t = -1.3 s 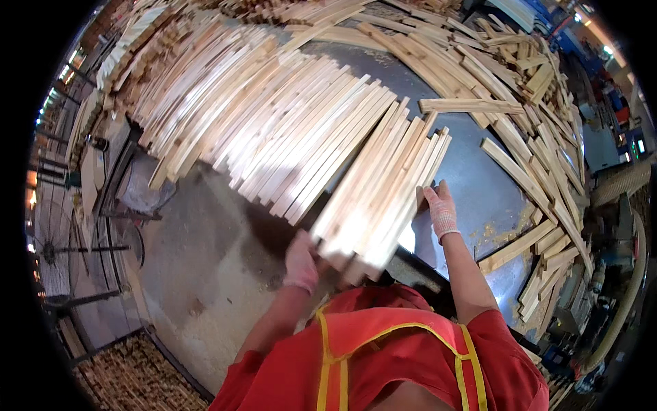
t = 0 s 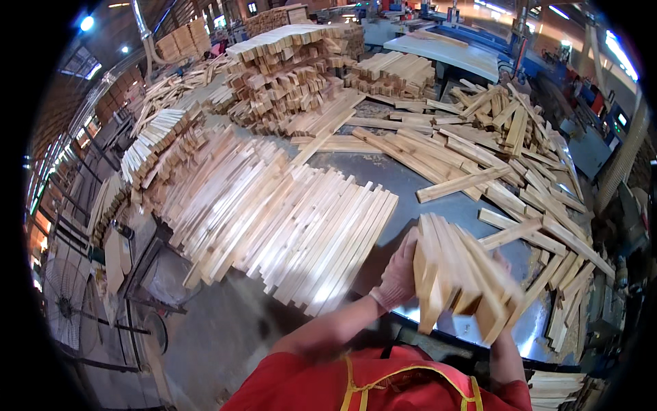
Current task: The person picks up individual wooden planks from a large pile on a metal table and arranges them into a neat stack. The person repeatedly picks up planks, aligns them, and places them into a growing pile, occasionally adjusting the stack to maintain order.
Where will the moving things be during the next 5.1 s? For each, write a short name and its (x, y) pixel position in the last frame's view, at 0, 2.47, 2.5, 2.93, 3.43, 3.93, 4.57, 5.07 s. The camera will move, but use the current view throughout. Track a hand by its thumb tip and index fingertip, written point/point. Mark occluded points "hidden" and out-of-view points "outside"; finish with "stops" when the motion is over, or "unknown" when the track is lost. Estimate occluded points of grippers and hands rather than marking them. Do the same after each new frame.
wide bundle of wooden planks: (339, 241) (339, 241) (339, 241) (339, 241) (339, 241) (329, 250) (346, 237) (366, 239)
wooden plank: hidden (495, 282) (496, 282) (493, 273) (316, 279) (244, 243) hidden hidden
left hand: (429, 269)/(417, 229) (357, 336)/(359, 313) (350, 339)/(353, 316) (347, 324)/(350, 293) (309, 279)/(312, 262) (254, 274)/(251, 259) (294, 298)/(294, 298) (341, 239)/(335, 227)
right hand: (493, 259)/(494, 248) (468, 348)/(481, 336) (470, 346)/(482, 335) (499, 335)/(502, 320) (426, 304)/(414, 286) (356, 276)/(379, 266) (382, 250)/(395, 247) (392, 247)/(404, 246)

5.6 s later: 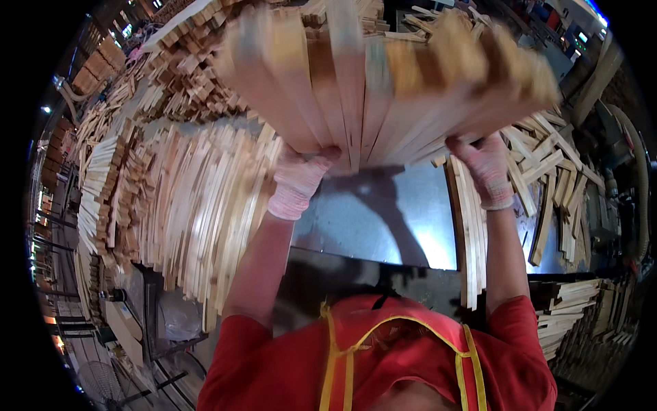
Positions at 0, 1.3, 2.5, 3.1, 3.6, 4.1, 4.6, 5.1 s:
wide bundle of wooden planks: (380, 92) (352, 213) (351, 216) (354, 200) (354, 200) (356, 214) (342, 214) (351, 213)
wooden plank: hidden hidden hidden (322, 210) (312, 250) (236, 248) hidden hidden
left hand: (335, 158)/(323, 128) (272, 290)/(292, 292) (312, 286)/(319, 287) (332, 279)/(331, 266) (299, 258)/(301, 254) (266, 251)/(255, 234) (283, 283)/(294, 279) (319, 267)/(306, 244)
right hand: (445, 144)/(460, 118) (394, 235)/(393, 215) (404, 237)/(409, 222) (323, 208)/(333, 190) (366, 226)/(346, 216) (379, 244)/(395, 226) (379, 231)/(394, 214) (387, 220)/(404, 209)

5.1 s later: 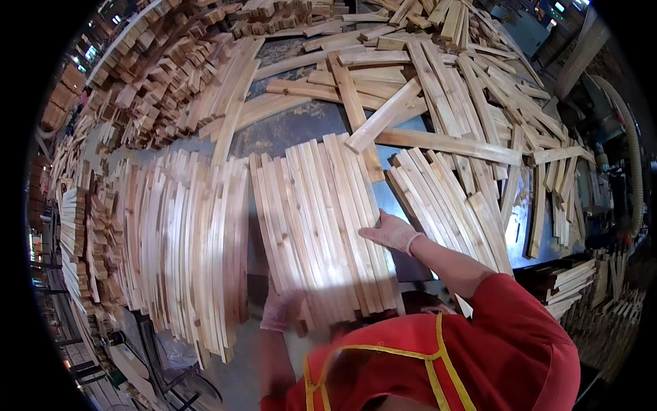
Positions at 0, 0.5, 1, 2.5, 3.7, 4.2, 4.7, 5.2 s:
bundle of wooden planks: (447, 211) (447, 211) (447, 211) (447, 211) (367, 262) (288, 228) (279, 223) (279, 223)
wide bundle of wooden planks: (323, 226) (304, 185) (137, 23) hidden hidden hidden hidden hidden
wooden plank: hidden hidden hidden hidden (419, 149) (419, 149) (414, 161) (330, 219)
left hand: (297, 291)/(280, 266) (290, 284)/(243, 250) (83, 58)/(98, 47) (295, 213)/(289, 175) (349, 310)/(328, 285) (286, 267)/(264, 239) (301, 275)/(296, 249) (315, 258)/(299, 243)
right hand: (364, 232)/(382, 214) (369, 209)/(361, 191) outside (490, 226)/(513, 216) (389, 291)/(398, 276) (296, 245)/(313, 244) (416, 191)/(431, 164) (332, 277)/(333, 250)

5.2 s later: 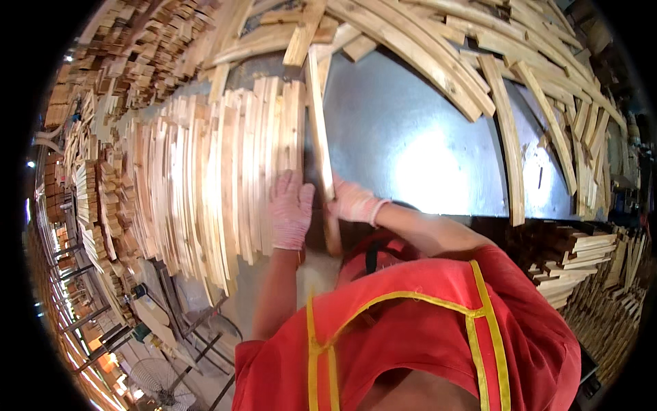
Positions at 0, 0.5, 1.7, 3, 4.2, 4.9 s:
wooden plank: (320, 144) (305, 142) (305, 142) (305, 142) hidden hidden
small bunch of wooden planks: (426, 53) (426, 53) (386, 83) (339, 139) (337, 178) (341, 142)
wooden plank: hidden hidden hidden (357, 55) (275, 185) hidden
wooden plank: hidden hidden hidden (391, 136) (434, 134) (492, 162)
left hand: (311, 187)/(295, 173) (313, 190)/(296, 165) (386, 106)/(380, 102) (350, 204)/(320, 179) (276, 191)/(282, 180) (372, 166)/(334, 136)
right hand: (330, 206)/(332, 177) (337, 89)/(343, 85) (406, 102)/(407, 85) (360, 93)/(370, 66) (415, 158)/(423, 146) (457, 77)/(450, 67)

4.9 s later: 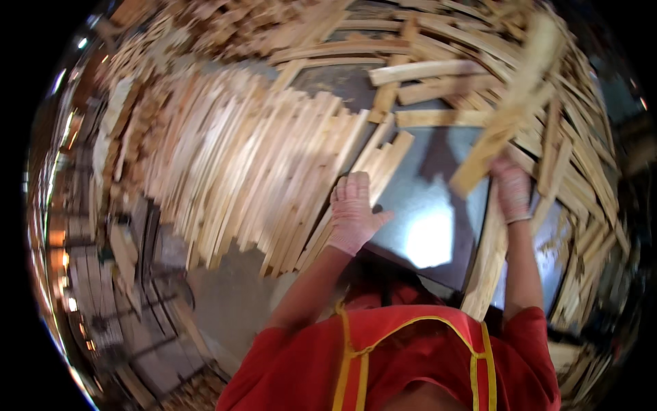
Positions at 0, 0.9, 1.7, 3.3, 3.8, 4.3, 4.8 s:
small bunch of wooden planks: (372, 180) (364, 191) (357, 175) (369, 181) (369, 181) (369, 181) hidden
wooden plank: (488, 252) (488, 252) (488, 252) (488, 252) (488, 252) (501, 235) (369, 185)
wooden plank: hidden hidden (439, 119) (470, 143) (401, 191) (390, 192) (390, 192)
left hand: (388, 212)/(368, 173) (376, 216)/(354, 184) (375, 208)/(353, 176) (369, 227)/(363, 193) (373, 222)/(371, 198) (384, 234)/(386, 205) (373, 195)/(368, 166)
right hand: (492, 165)/(490, 153) (452, 88)/(448, 91) (440, 133)/(442, 126) (405, 196)/(414, 183) (385, 228)/(391, 211) (484, 285)/(502, 280) (371, 239)/(373, 227)

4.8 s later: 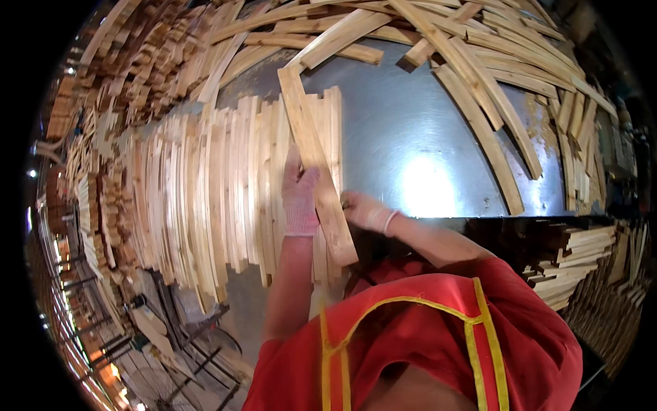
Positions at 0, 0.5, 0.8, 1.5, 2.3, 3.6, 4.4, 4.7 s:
wooden plank: (316, 164) (332, 154) (332, 167) hidden hidden hidden hidden hidden
wooden plank: (485, 134) (485, 134) (485, 134) (414, 166) (349, 164) hidden hidden hidden
wooden plank: hidden (384, 119) (369, 137) (342, 160) hidden hidden hidden hidden
wooden plank: (454, 57) (454, 57) (454, 57) (454, 57) (371, 114) (358, 160) hidden hidden
wooden plank: (503, 105) (503, 105) (503, 105) (503, 105) (503, 105) (449, 93) (362, 162) hidden
wooden plank: hidden hidden hidden hidden (488, 61) (488, 61) (478, 79) (416, 117)
left hand: (315, 171)/(300, 148) (344, 161)/(328, 145) (389, 166)/(380, 157) (353, 221)/(332, 197) (382, 205)/(351, 183) (367, 202)/(344, 173) (369, 210)/(355, 187) (392, 202)/(383, 177)
right hand: (344, 212)/(341, 199) (418, 172)/(386, 167) (403, 200)/(389, 188) (406, 157)/(404, 144) (395, 176)/(396, 160) (478, 135)/(488, 120) (489, 136)/(480, 118) (450, 192)/(439, 171)

